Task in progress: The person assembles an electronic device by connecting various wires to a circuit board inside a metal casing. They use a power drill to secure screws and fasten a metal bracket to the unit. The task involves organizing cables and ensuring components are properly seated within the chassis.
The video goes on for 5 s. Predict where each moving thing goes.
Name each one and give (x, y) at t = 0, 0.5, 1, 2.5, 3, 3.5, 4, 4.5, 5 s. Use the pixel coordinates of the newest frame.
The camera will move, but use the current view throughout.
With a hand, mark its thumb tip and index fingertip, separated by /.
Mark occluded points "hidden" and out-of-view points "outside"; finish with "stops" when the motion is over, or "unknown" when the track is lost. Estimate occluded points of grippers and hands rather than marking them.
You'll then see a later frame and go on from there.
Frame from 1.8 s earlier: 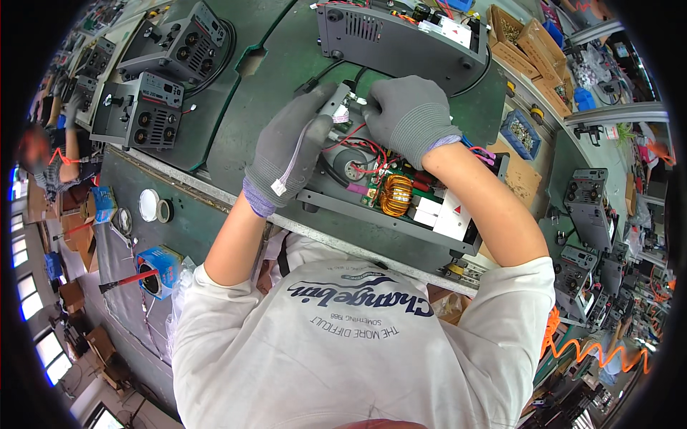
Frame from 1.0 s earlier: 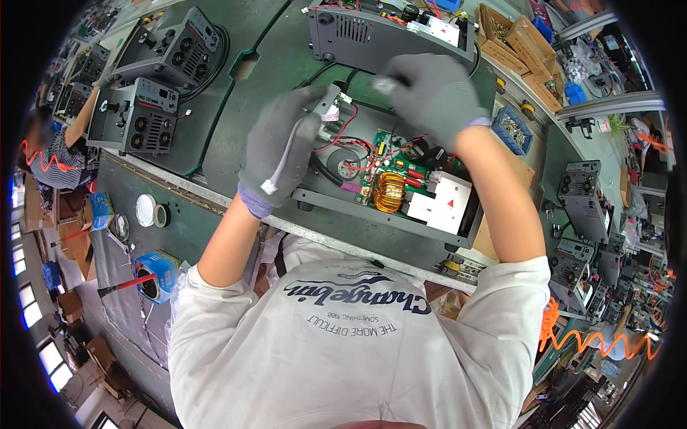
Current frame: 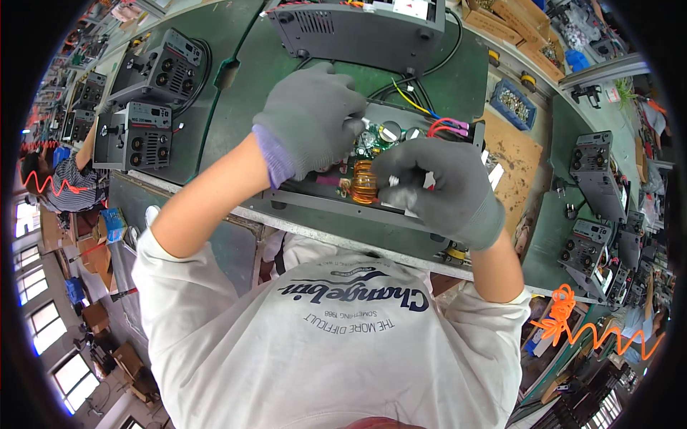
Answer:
twisted red and black wire with white connector: hidden (378, 186) (387, 180) (389, 183) (389, 182) (386, 183) (385, 181) (391, 188) (340, 150)
left hand: (351, 123)/(347, 114) (335, 153)/(329, 145) (325, 162)/(322, 156) (335, 176)/(320, 160) (331, 168)/(318, 153) (331, 168)/(318, 155) (327, 160)/(317, 157) (330, 163)/(321, 150) (310, 123)/(327, 109)
right hand: (391, 193)/(379, 169) (406, 186)/(407, 166) (413, 192)/(414, 165) (413, 190)/(417, 170) (413, 190)/(420, 169) (411, 191)/(419, 168) (415, 192)/(418, 168) (412, 182)/(421, 148) (334, 153)/(340, 118)

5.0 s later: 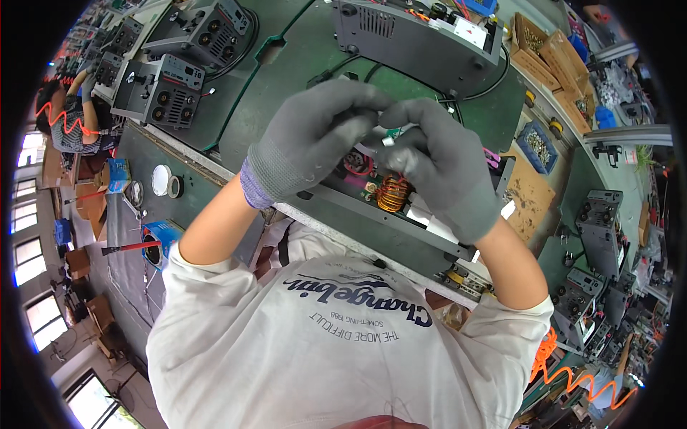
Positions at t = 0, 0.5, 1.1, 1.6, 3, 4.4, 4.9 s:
left hand: (365, 122)/(383, 112) (322, 137)/(311, 94) (328, 147)/(320, 99) (316, 149)/(320, 100) (313, 150)/(318, 101) (311, 150)/(322, 102) (297, 158)/(312, 110)
right hand: (380, 157)/(393, 125) (349, 135)/(345, 120) (353, 128)/(356, 125) (348, 126)/(346, 120) (384, 107)/(386, 95) (371, 87)/(369, 71) (446, 44)/(457, 19)

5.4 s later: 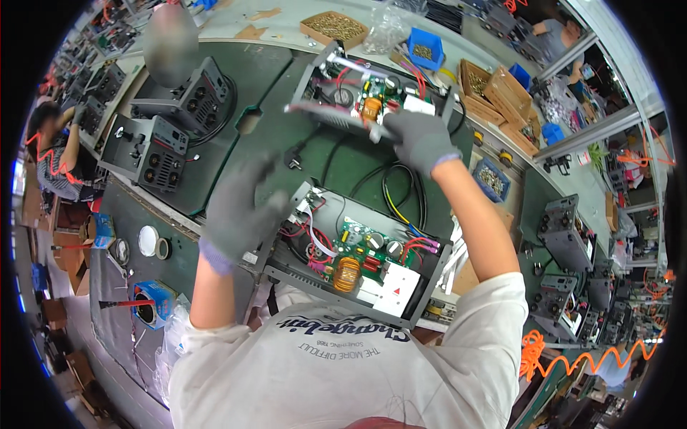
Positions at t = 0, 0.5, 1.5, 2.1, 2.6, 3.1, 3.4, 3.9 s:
open gray metal chassis with circuit board: (376, 102) (378, 117) (375, 116) stops
white ribbon cable: (352, 65) (352, 86) (330, 35) (331, 34) (330, 31) (332, 28) (330, 28) (329, 33)
left hand: (282, 199)/(272, 153) (333, 85)/(350, 70) (334, 49)/(346, 40) (331, 48)/(341, 34) (332, 47)/(344, 33) (336, 48)/(347, 36) (338, 44)/(348, 31) (335, 48)/(346, 39)
right hand: (400, 142)/(391, 128) (385, 167)/(385, 153) (357, 94)/(366, 90) (349, 96)/(357, 94) (346, 93)/(352, 94) (346, 93)/(353, 92) (342, 92)/(349, 90) (334, 86)/(338, 83)

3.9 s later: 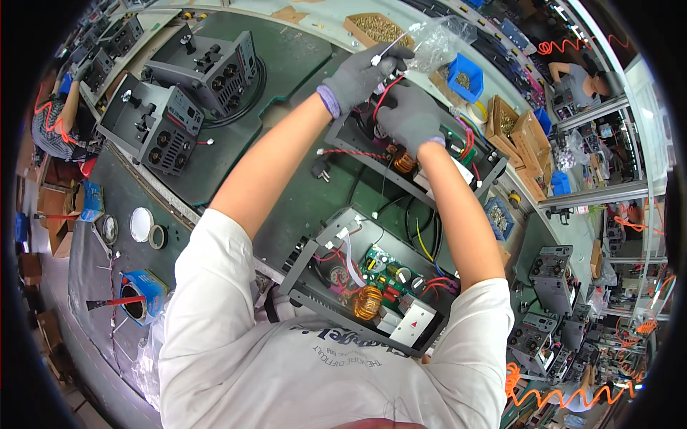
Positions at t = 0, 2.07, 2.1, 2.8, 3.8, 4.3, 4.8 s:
white ribbon cable: (393, 44) (380, 40) (380, 41) (379, 44) (389, 53) (353, 82) (349, 47)
left hand: (398, 63)/(406, 55) (390, 57)/(403, 52) (390, 57)/(404, 52) (388, 57)/(403, 52) (401, 76)/(406, 66) (390, 75)/(389, 80) (385, 55)/(396, 55)
right hand: (381, 101)/(384, 97) (385, 112)/(382, 106) (385, 112)/(382, 106) (385, 108)/(385, 107) (359, 113)/(368, 109) (401, 97)/(395, 87) (397, 87)/(400, 82)

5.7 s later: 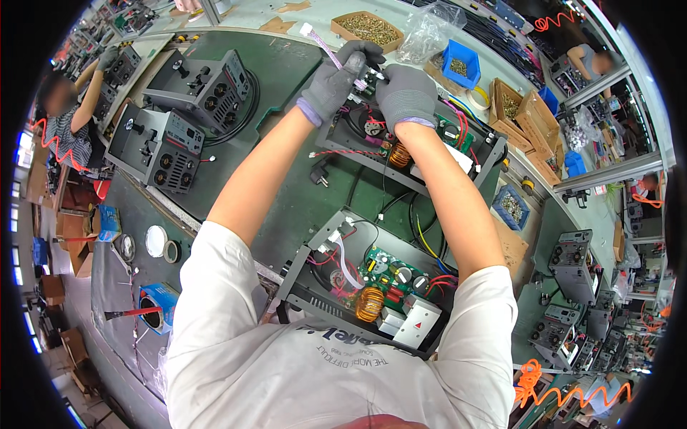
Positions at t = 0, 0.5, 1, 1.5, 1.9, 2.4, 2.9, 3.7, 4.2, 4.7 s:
white ribbon cable: (327, 50) (326, 50) (330, 51) (327, 52) (328, 53) (339, 53) (353, 61) hidden hidden hidden
left hand: (361, 54)/(378, 50) (362, 56)/(376, 51) (363, 62)/(378, 53) (362, 63)/(376, 53) (361, 64)/(376, 54) (362, 63)/(374, 51) (371, 75)/(371, 63) (400, 131)/(397, 119) (378, 126)/(370, 122) (378, 127)/(371, 124)
right hand: (384, 81)/(387, 80) (379, 80)/(384, 77) (386, 82)/(388, 79) (384, 84)/(387, 81) (382, 81)/(385, 79) (372, 85)/(378, 81) (458, 120)/(475, 120) (449, 110)/(461, 118) stops

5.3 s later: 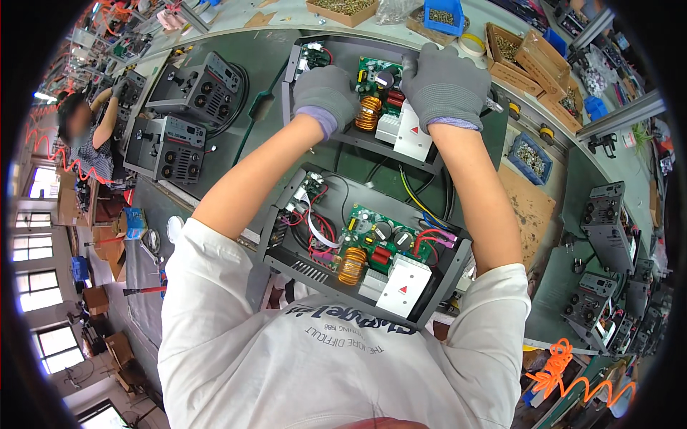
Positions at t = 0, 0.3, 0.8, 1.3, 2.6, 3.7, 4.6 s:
left hand: (350, 94)/(342, 91) (350, 94)/(346, 80) (352, 80)/(375, 30) (322, 38)/(330, 29) (302, 34)/(325, 22) (292, 37)/(320, 21) (301, 35)/(330, 27)
right hand: (410, 59)/(430, 61) (411, 55)/(431, 63) (411, 53)/(437, 63) (399, 53)/(405, 42) (336, 43)/(342, 38) (309, 53)/(305, 40) (328, 80)/(332, 76)

